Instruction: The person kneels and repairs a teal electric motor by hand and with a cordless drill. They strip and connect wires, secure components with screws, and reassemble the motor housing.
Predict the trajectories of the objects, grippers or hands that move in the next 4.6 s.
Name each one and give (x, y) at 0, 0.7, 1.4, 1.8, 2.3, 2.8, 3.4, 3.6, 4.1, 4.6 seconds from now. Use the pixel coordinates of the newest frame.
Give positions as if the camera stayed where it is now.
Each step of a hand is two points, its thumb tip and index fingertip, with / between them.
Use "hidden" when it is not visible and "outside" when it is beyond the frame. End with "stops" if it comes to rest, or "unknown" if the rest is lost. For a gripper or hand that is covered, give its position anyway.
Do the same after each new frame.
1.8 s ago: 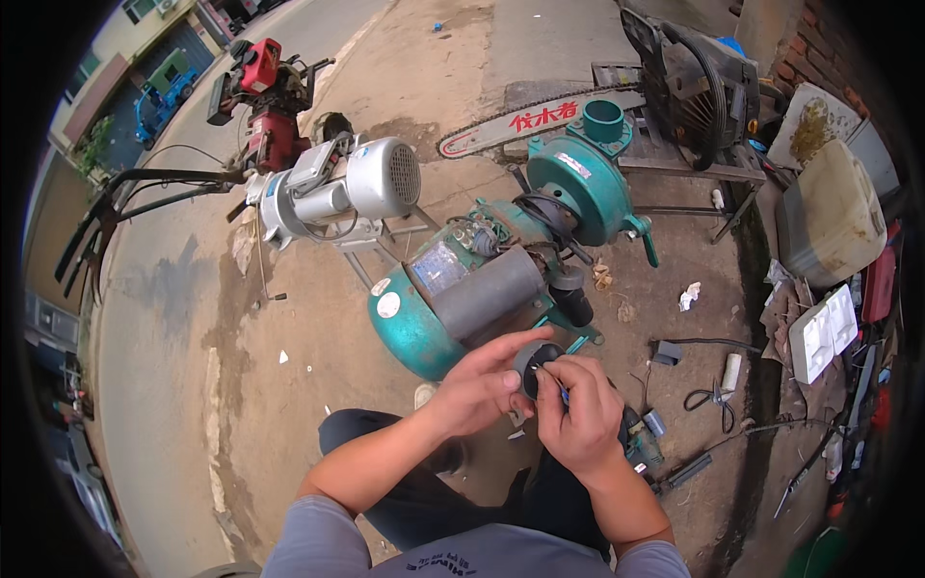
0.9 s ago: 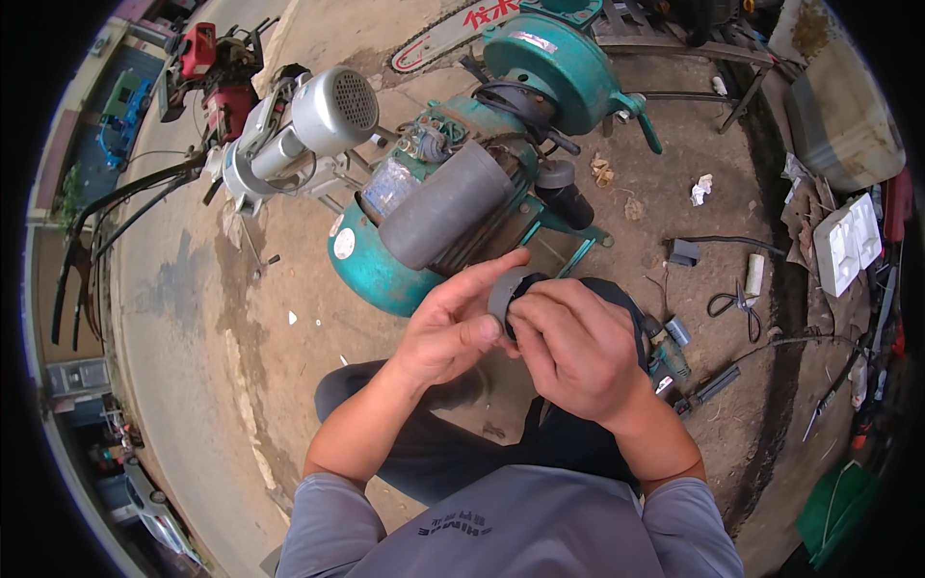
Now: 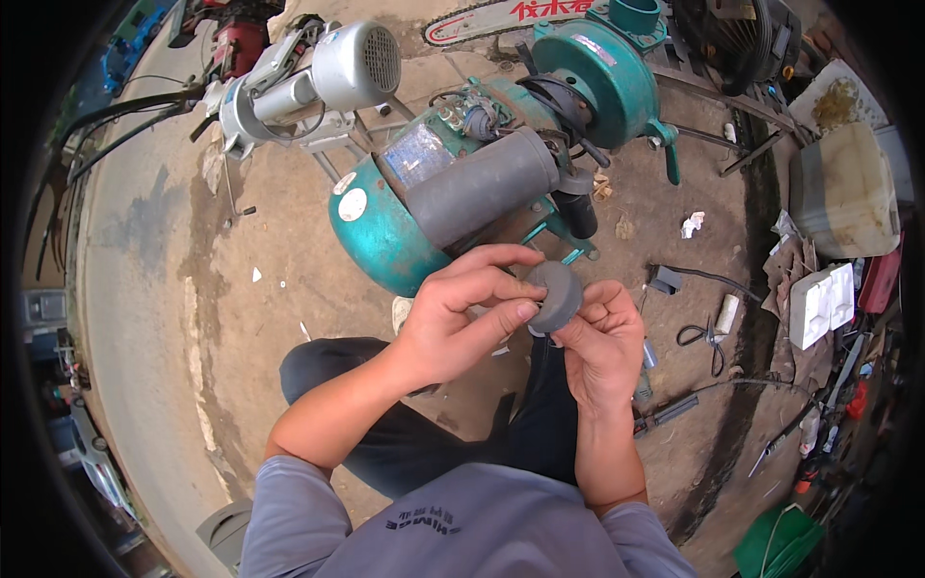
black capacitor with blue-tipped cable: (546, 328) (359, 385) (350, 374) (349, 384) (378, 288) (322, 180) (370, 129) (380, 130) (350, 131) (333, 124)
round gray end cap: (554, 293) (418, 329) (405, 329) (403, 331) (366, 319) (321, 239) (334, 227) (338, 224) hidden hidden
left hand: (527, 317)/(534, 292) (346, 327)/(352, 316) (282, 245)/(309, 233) (292, 216)/(319, 175) (339, 301)/(363, 259) (316, 186)/(329, 171) (388, 132)/(383, 130) (396, 141)/(396, 132) (368, 131)/(370, 129) (351, 130)/(356, 128)
right hand: (561, 323)/(578, 289) (426, 395)/(444, 301) (410, 336)/(393, 304) (399, 322)/(394, 316) (369, 319)/(365, 296) (785, 79)/(770, 79) (854, 155)/(844, 163) (711, 319)/(707, 328) (630, 410)/(635, 414) (597, 386)/(612, 406)

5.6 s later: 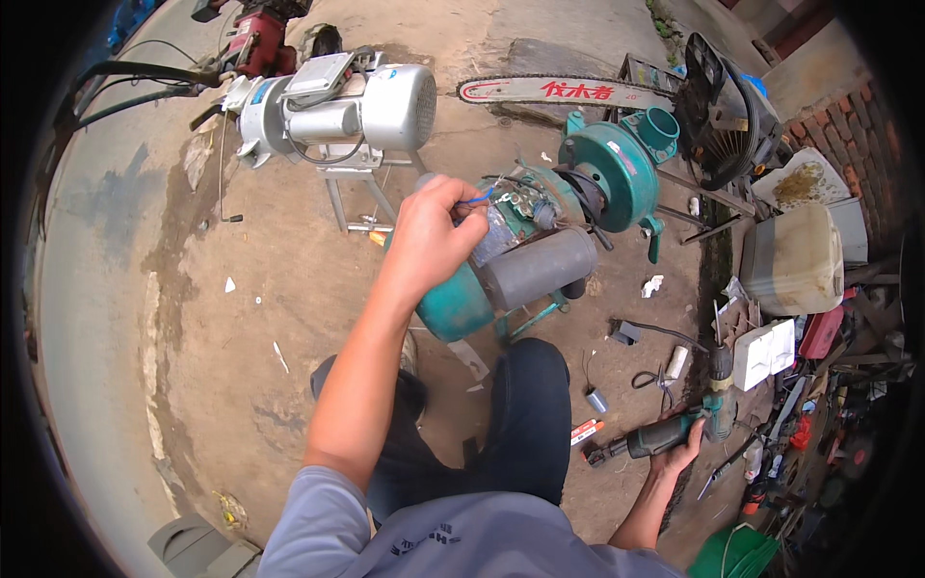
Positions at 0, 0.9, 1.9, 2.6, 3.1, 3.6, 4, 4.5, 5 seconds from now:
teal cordless drill: (704, 412) (807, 218) (773, 251) (702, 223) (706, 241) (699, 266) (688, 280) stops
black capacitor with blue-tipped cable: (474, 202) (503, 194) (506, 197) stops
left hand: (478, 212)/(474, 201) (503, 204)/(498, 194) (504, 209)/(500, 198) stops
right hand: (694, 421)/(692, 405) (786, 285)/(796, 212) (749, 313)/(763, 251) (691, 277)/(694, 228) (692, 292)/(698, 245) (685, 309)/(691, 273) (673, 317)/(680, 278) stops

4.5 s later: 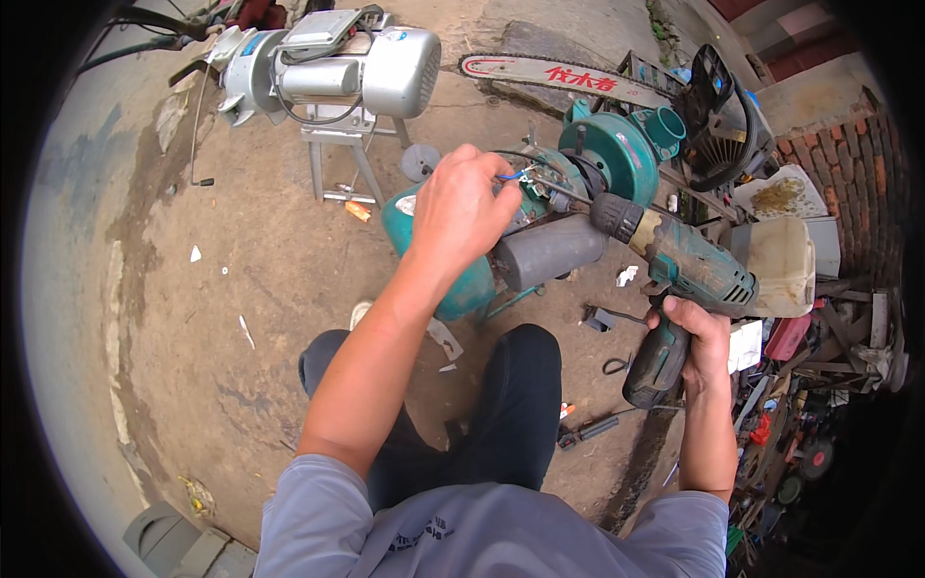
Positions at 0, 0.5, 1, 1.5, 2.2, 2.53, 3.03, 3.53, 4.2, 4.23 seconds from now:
teal cordless drill: (687, 272) (685, 269) (685, 271) (714, 274) (721, 155) (716, 145) (695, 104) (666, 62) (654, 53) (654, 53)
right hand: (668, 304)/(668, 274) (668, 301)/(667, 269) (663, 307)/(665, 271) (691, 310)/(702, 267) (722, 219)/(718, 171) (719, 211)/(715, 160) (722, 176)/(699, 115) (704, 124)/(657, 59) (703, 121)/(658, 67) (703, 122)/(659, 68)

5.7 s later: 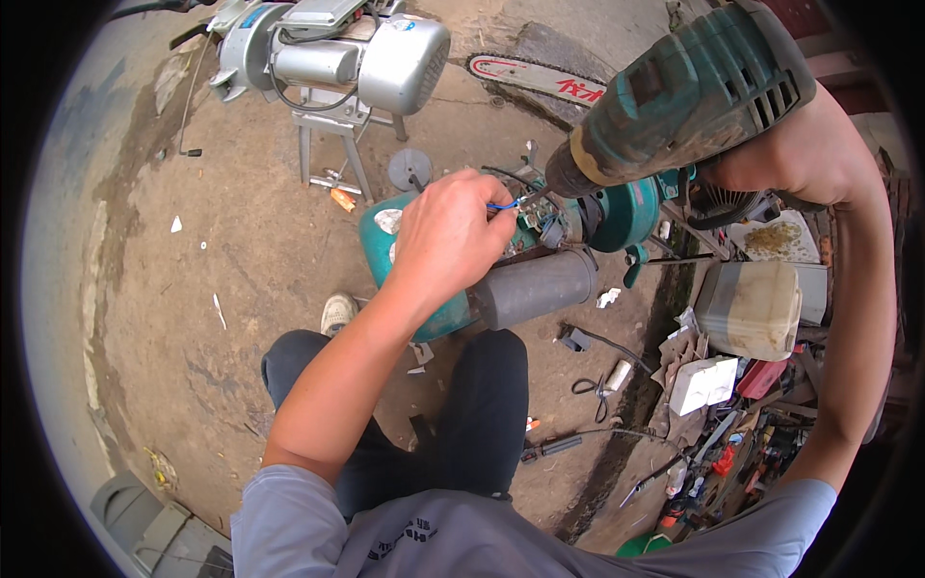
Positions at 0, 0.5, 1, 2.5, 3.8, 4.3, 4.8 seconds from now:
teal cordless drill: (691, 104) (695, 107) (696, 109) (530, 416) (542, 404) stops
left hand: (499, 214)/(487, 204) (507, 215)/(496, 206) (511, 216)/(500, 207) (515, 231)/(520, 207) (521, 233)/(515, 195) (531, 237)/(538, 207) (539, 226)/(536, 206)
right hand: (715, 178)/(682, 89) (740, 184)/(713, 96) (743, 175)/(711, 94) (530, 413)/(520, 414) (572, 215)/(579, 206) (570, 227)/(580, 211) (593, 232)/(594, 221)

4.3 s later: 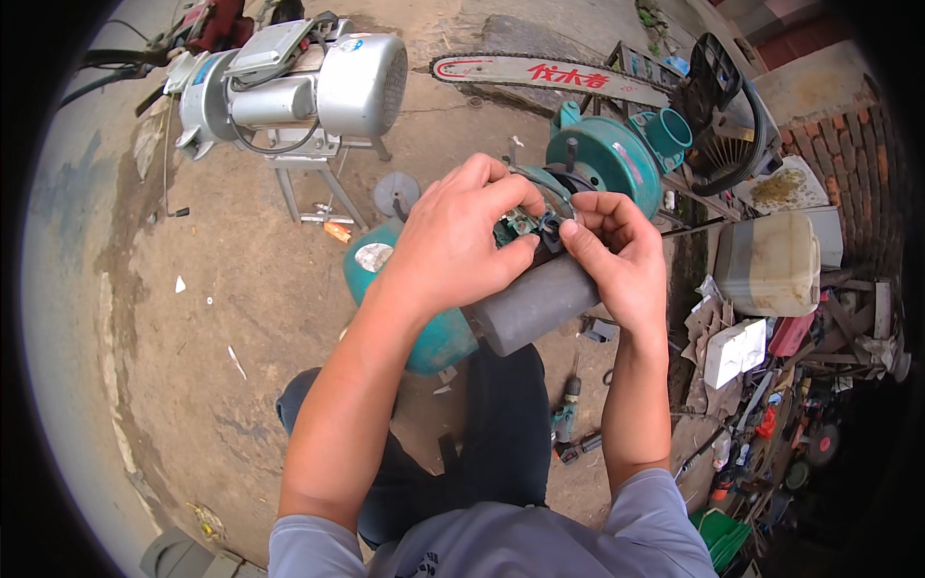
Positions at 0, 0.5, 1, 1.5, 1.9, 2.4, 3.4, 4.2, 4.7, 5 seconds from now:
teal cordless drill: (565, 419) (565, 419) (565, 419) (576, 415) (575, 412) (704, 436) (748, 170) (734, 103) (703, 76) (698, 83)
left hand: (523, 244)/(525, 210) (530, 230)/(523, 209) (519, 239)/(519, 218) (513, 243)/(531, 221) (504, 238)/(507, 205) (509, 241)/(511, 210) (525, 238)/(548, 206) (531, 242)/(542, 205) (525, 242)/(532, 207) (524, 243)/(530, 210)
right hand: (564, 224)/(572, 204) (590, 224)/(590, 211) (573, 416)/(568, 423) (554, 410)/(546, 420) (547, 405)/(542, 413) (684, 437)/(677, 425) (752, 246)/(752, 189) (741, 186)/(688, 80) (733, 175)/(677, 75) (738, 191)/(692, 93)

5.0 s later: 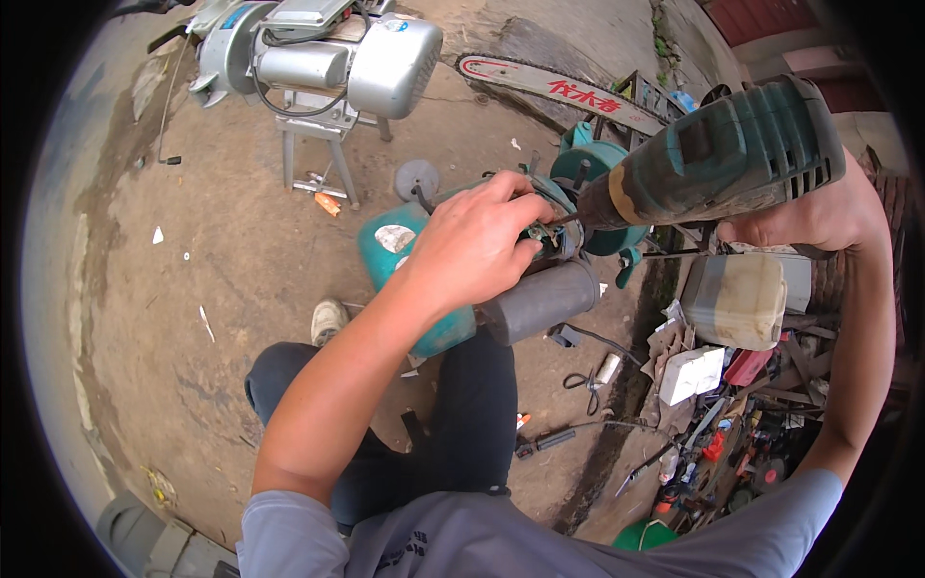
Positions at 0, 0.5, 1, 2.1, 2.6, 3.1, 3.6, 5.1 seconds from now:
teal cordless drill: (723, 159) (734, 162) (690, 413) (518, 422) stops
black cylindrical capacitor with cable: hidden hidden hidden (553, 305) (591, 292) (587, 324) (591, 359) (539, 381)
round dark gray end cap: hidden hidden hidden hidden (598, 278) (610, 336) (606, 379) (597, 381)
left hand: (529, 247)/(540, 218) (530, 245)/(542, 217) (525, 249)/(535, 213) (526, 254)/(542, 212) (532, 252)/(547, 212) (514, 237)/(540, 200) (547, 397)/(594, 356) (562, 351)/(557, 387)
right hand: (728, 240)/(710, 156) (728, 236)/(708, 149) (660, 438)/(699, 395) (558, 271)/(568, 248) (603, 273)/(611, 268) (665, 314)/(660, 317) (680, 380)/(675, 374) (620, 372)/(596, 363)

